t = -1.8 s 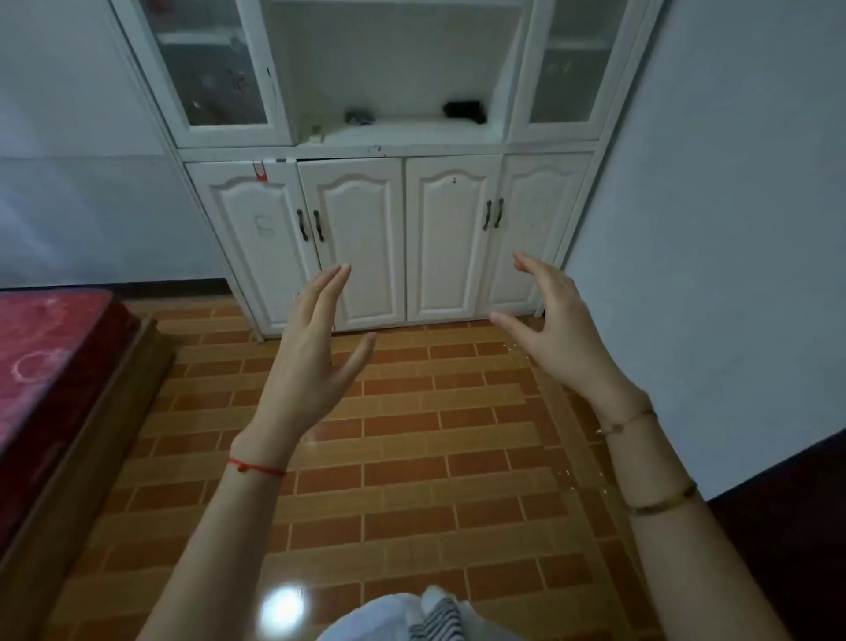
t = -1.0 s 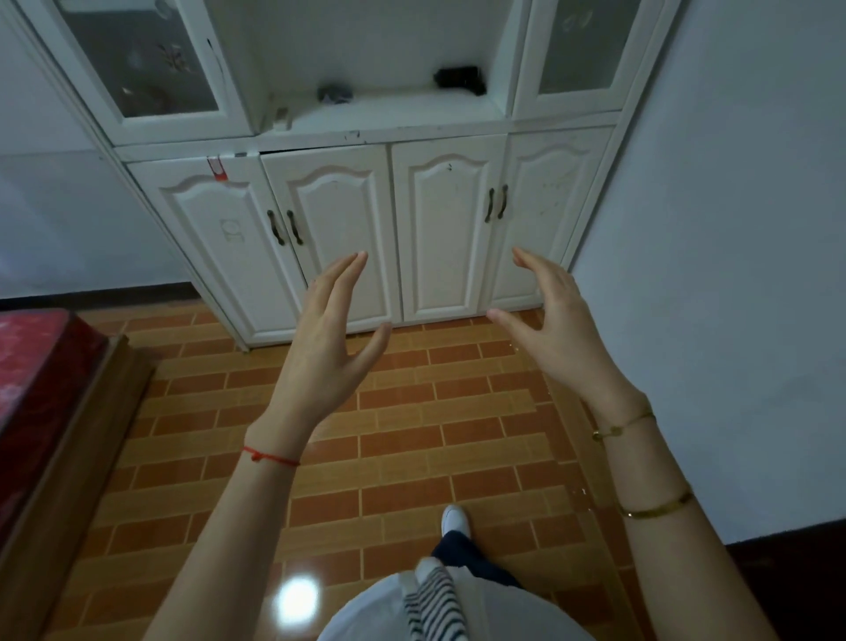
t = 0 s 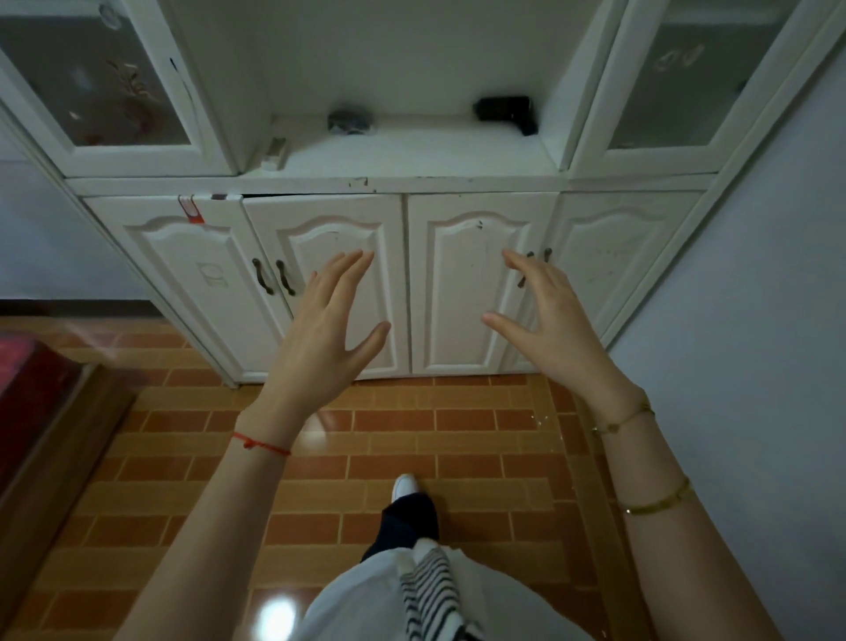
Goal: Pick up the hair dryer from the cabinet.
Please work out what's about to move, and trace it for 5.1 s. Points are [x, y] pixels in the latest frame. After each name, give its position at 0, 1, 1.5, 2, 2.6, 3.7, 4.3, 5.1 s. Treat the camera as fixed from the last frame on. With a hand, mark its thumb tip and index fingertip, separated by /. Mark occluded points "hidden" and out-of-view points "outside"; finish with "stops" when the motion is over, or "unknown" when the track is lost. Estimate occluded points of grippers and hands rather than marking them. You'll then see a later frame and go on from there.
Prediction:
black handheld hair dryer: [509, 110] [509, 110] [509, 110] [509, 110] [509, 110] [509, 107] [499, 90] [478, 105]
left hand: [386, 322]/[368, 255] [402, 157]/[396, 118] [448, 116]/[443, 83] [468, 113]/[463, 85] [472, 103]/[467, 80] [486, 112]/[478, 103] [473, 85]/[471, 90] [442, 93]/[442, 99]
right hand: [485, 311]/[507, 251] [460, 160]/[476, 130] [489, 118]/[500, 92] [503, 118]/[512, 95] [515, 104]/[529, 90] [524, 117]/[528, 107] [516, 107]/[523, 91] [481, 103]/[472, 120]

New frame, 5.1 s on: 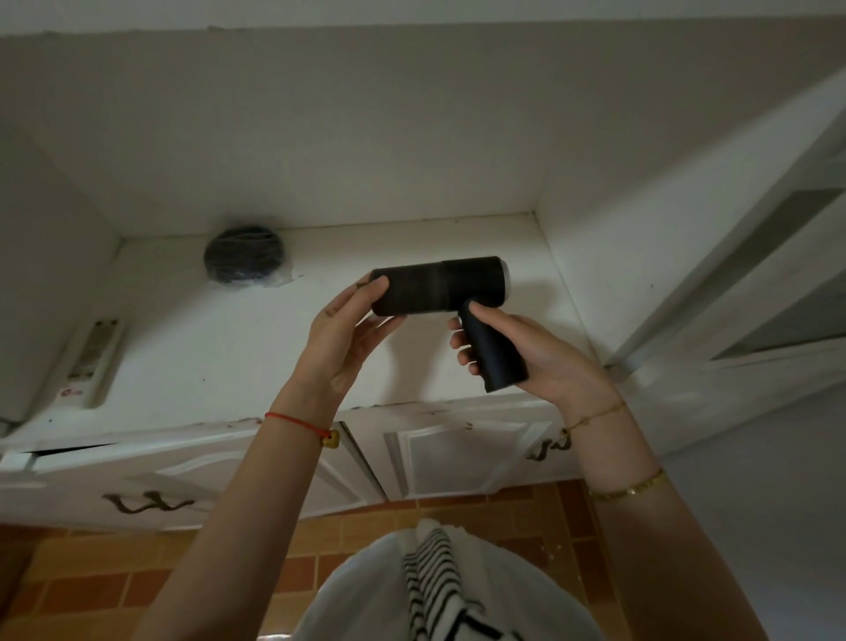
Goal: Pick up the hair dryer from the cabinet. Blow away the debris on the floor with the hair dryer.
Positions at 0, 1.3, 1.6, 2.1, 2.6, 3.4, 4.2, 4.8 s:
black handheld hair dryer: [457, 286] [698, 494] outside outside outside outside [640, 605] [615, 603]
left hand: [383, 288]/[387, 280] [623, 425]/[628, 423] [724, 546]/[715, 533] outside outside outside/[746, 632] [618, 573]/[620, 569] [593, 576]/[595, 569]
right hand: [464, 311]/[446, 330] [684, 517]/[655, 528] outside outside outside outside [636, 610]/[624, 616] [611, 608]/[601, 612]

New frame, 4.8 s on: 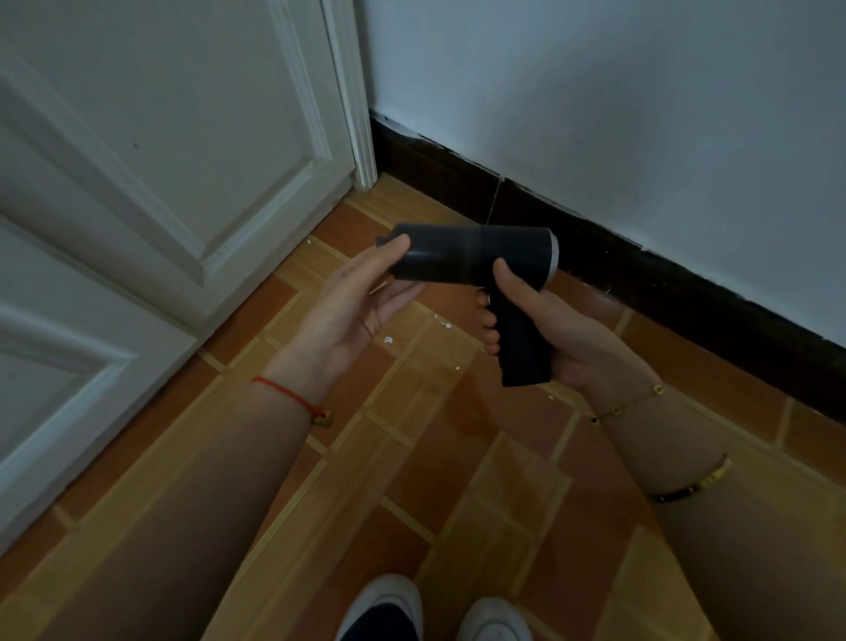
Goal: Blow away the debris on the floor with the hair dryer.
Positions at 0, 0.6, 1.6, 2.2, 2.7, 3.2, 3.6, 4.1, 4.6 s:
black handheld hair dryer: [489, 255] [474, 283] [418, 297] [400, 309] [415, 307] [473, 293] [463, 308] [432, 332] [480, 316]
left hand: [407, 247]/[413, 244] [393, 277]/[405, 272] [359, 388]/[345, 350] [363, 402]/[346, 352] [362, 407]/[345, 352] [376, 398]/[359, 348] [390, 398]/[378, 347] [387, 403]/[375, 350] [393, 403]/[382, 351]
right hand: [488, 267]/[482, 306] [472, 297]/[464, 329] [404, 308]/[422, 315] [390, 325]/[410, 333] [400, 324]/[419, 315] [458, 303]/[475, 313] [449, 321]/[465, 323] [420, 350]/[433, 339] [467, 327]/[483, 314]

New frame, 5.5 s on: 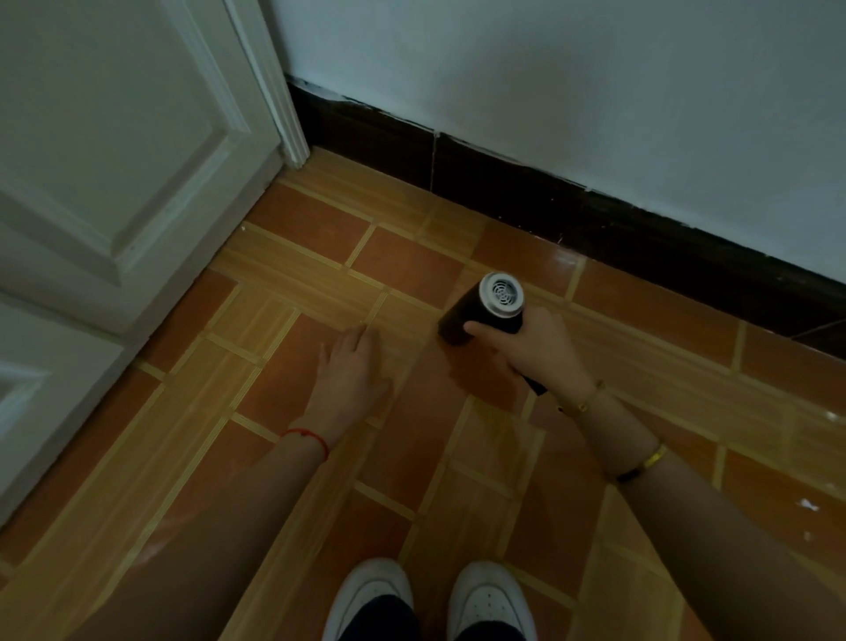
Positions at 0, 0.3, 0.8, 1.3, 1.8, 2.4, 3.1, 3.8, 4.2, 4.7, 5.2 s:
black handheld hair dryer: [481, 309] [555, 316] [571, 346] [686, 414] outside [707, 399] [586, 346] [761, 408] outside outside outside
left hand: [387, 376]/[371, 320] [423, 378]/[410, 319] [475, 392]/[468, 336] [561, 422]/[565, 356] [673, 511]/[693, 443] [562, 413]/[563, 356] [521, 395]/[496, 319] [611, 425]/[615, 355] [708, 497]/[741, 430] [730, 512]/[762, 446] [723, 509]/[756, 445]
right hand: [467, 325]/[487, 329] [536, 326]/[556, 327] [553, 359]/[567, 358] [664, 422]/[678, 431] [824, 548]/[820, 562] [686, 407]/[699, 402] [574, 359]/[586, 343] [741, 412]/[748, 412] outside outside outside

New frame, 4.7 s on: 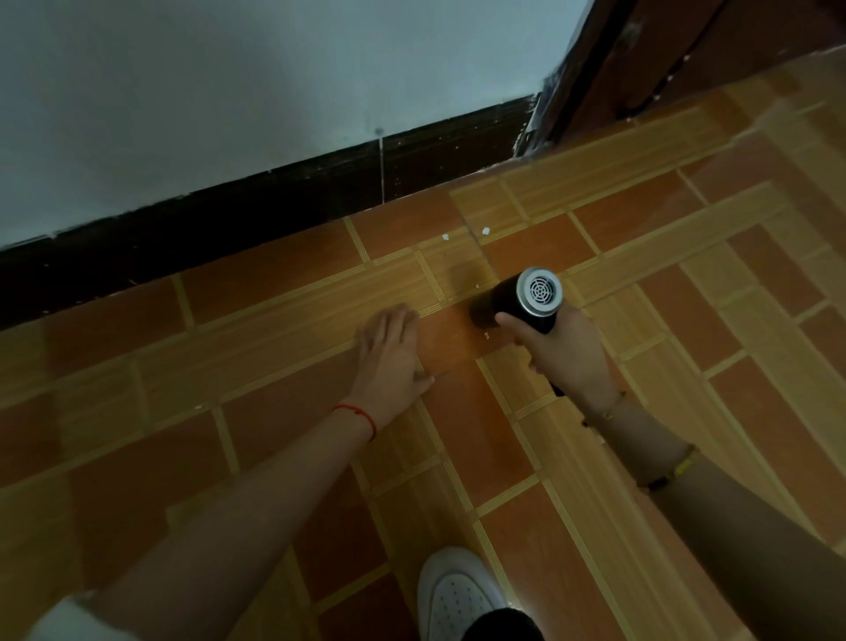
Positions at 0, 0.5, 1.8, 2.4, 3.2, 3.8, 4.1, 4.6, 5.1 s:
black handheld hair dryer: [518, 301] [516, 311] [518, 271] [502, 226] [513, 206] [529, 243] [547, 288] [556, 322] [555, 313]
right hand: [499, 315]/[524, 306] [500, 325]/[522, 322] [500, 280]/[522, 286] [480, 235]/[506, 237] [488, 213]/[525, 206] [507, 251]/[533, 253] [528, 298]/[557, 292] [540, 335]/[563, 330] [536, 324]/[560, 329]

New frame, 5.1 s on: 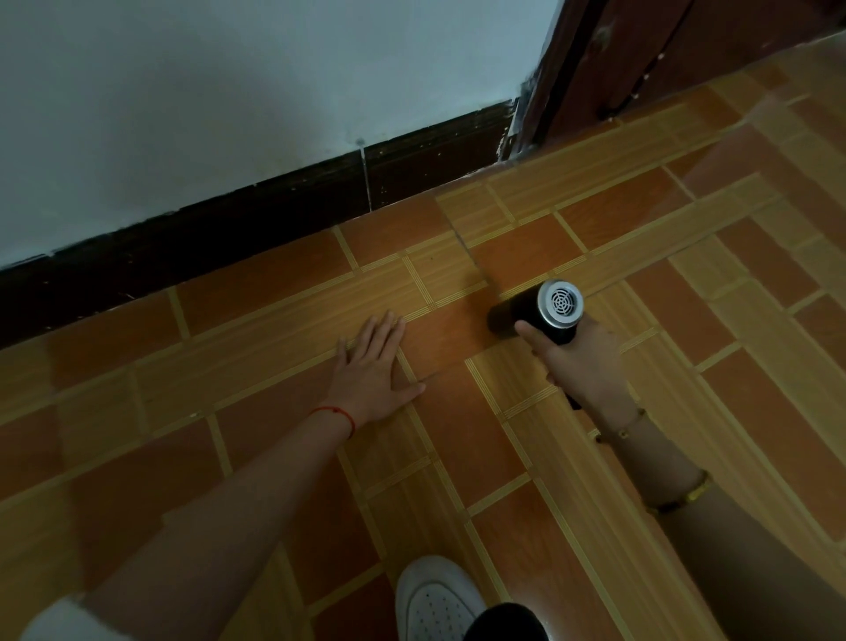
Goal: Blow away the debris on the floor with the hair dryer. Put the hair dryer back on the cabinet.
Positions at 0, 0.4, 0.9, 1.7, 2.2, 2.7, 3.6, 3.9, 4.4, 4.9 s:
black handheld hair dryer: [538, 311] [550, 308] [530, 320] [520, 309] [385, 318] [214, 343] [16, 434] [16, 440] outside hidden
left hand: [426, 381]/[401, 315] [426, 383]/[400, 317] [425, 382]/[400, 316] [418, 349]/[399, 315] [312, 323]/[328, 332] [110, 378]/[138, 369] outside outside outside unknown
right hand: [518, 322]/[545, 327] [531, 316]/[555, 323] [515, 332]/[541, 327] [522, 301]/[505, 319] [382, 309]/[385, 358] [204, 339]/[229, 391] outside/[47, 486] outside/[49, 492] outside/[31, 467] unknown

